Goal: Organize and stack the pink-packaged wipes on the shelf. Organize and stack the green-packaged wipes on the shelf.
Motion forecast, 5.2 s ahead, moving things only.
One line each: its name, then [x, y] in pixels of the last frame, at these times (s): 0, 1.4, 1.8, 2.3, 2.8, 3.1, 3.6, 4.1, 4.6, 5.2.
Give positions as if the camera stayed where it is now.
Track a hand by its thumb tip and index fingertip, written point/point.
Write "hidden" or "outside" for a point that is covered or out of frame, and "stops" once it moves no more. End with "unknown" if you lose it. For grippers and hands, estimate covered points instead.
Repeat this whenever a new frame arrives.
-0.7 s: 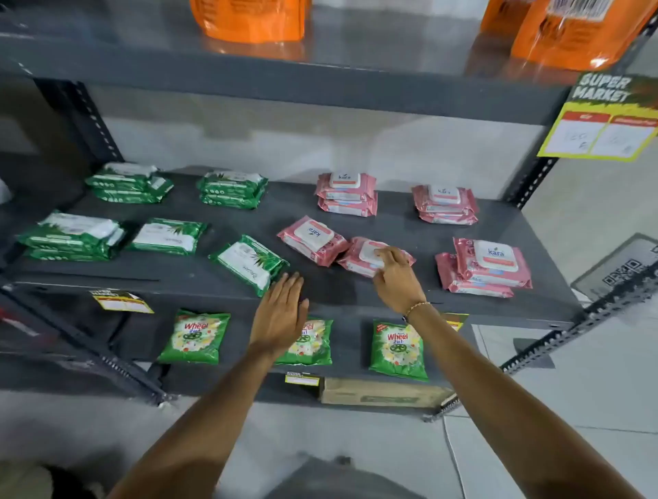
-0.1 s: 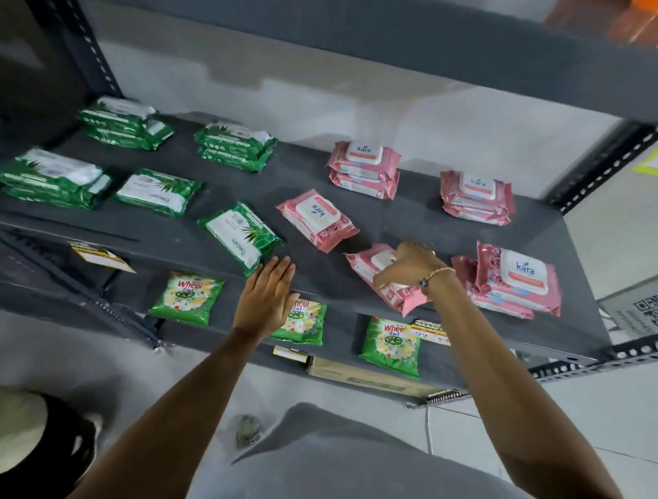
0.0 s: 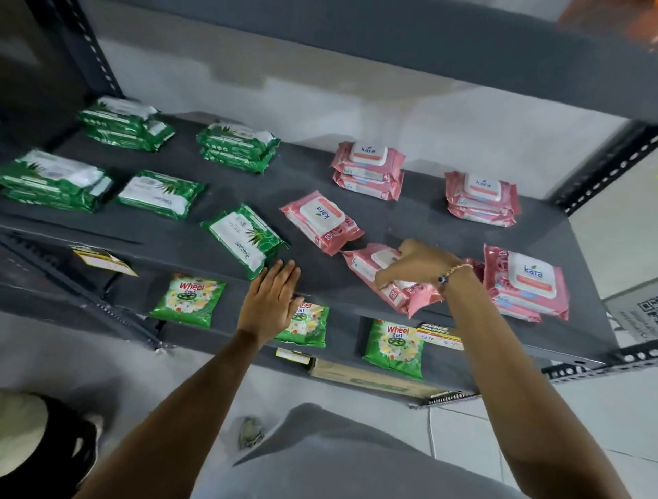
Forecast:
pink Kara wipes pack: [391, 277] [346, 223] [342, 221] [357, 229] [364, 236] [366, 235] [370, 239] stops
pink Kara wipes pack: [322, 221] [339, 250] [355, 245] [355, 257] [359, 264] [361, 265] [366, 268] stops
green and white wipes pack: [245, 239] [245, 239] [245, 239] [245, 239] [245, 239] [245, 239] [245, 239] [237, 234] [184, 182] [153, 185]
left hand: [299, 292]/[291, 275] [353, 205]/[346, 223] [326, 232]/[308, 244] [336, 212]/[343, 235] [342, 216]/[346, 241] [345, 218]/[346, 247] [199, 236]/[198, 223] [130, 258]/[127, 231] [138, 255]/[137, 239] [121, 222]/[130, 230]
right hand: [376, 286]/[393, 275] [342, 227]/[358, 235] [357, 197]/[352, 220] [374, 228]/[378, 246] [382, 235]/[383, 254] [383, 237]/[385, 256] [309, 213]/[314, 206] [222, 260]/[254, 215] [177, 201]/[197, 162] [149, 164]/[172, 156]

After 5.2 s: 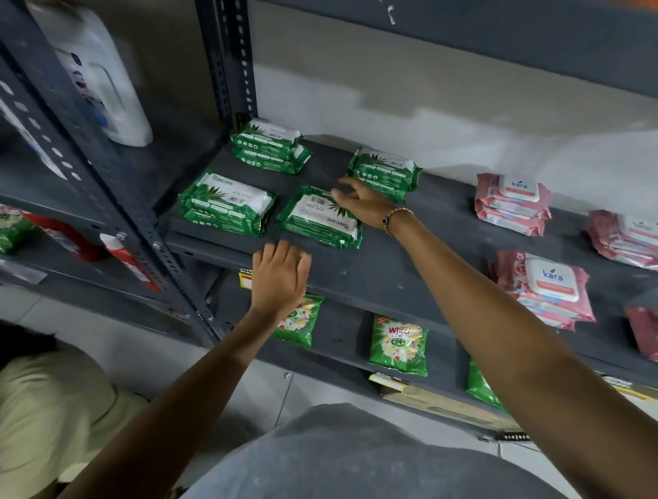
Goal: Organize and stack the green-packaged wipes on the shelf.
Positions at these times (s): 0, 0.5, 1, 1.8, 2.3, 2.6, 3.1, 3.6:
green and white wipes pack: [323, 213] [347, 216] [347, 221] [358, 235] [361, 235] [363, 235] [367, 238] [367, 238]
green and white wipes pack: [317, 234] [341, 243] [352, 243] [353, 258] [354, 259] [356, 259] stops
left hand: [304, 252]/[297, 257] [333, 209]/[318, 224] [316, 213]/[320, 237] [342, 214]/[322, 223] [347, 214]/[328, 222] [350, 215]/[332, 231] [350, 202]/[334, 197] [394, 219]/[374, 202]
right hand: [330, 194]/[336, 184] [340, 227]/[370, 226] [361, 208]/[382, 216] [378, 237]/[386, 257] [381, 236]/[386, 260] [383, 236]/[387, 259] [404, 242]/[402, 267] [527, 265]/[529, 258]

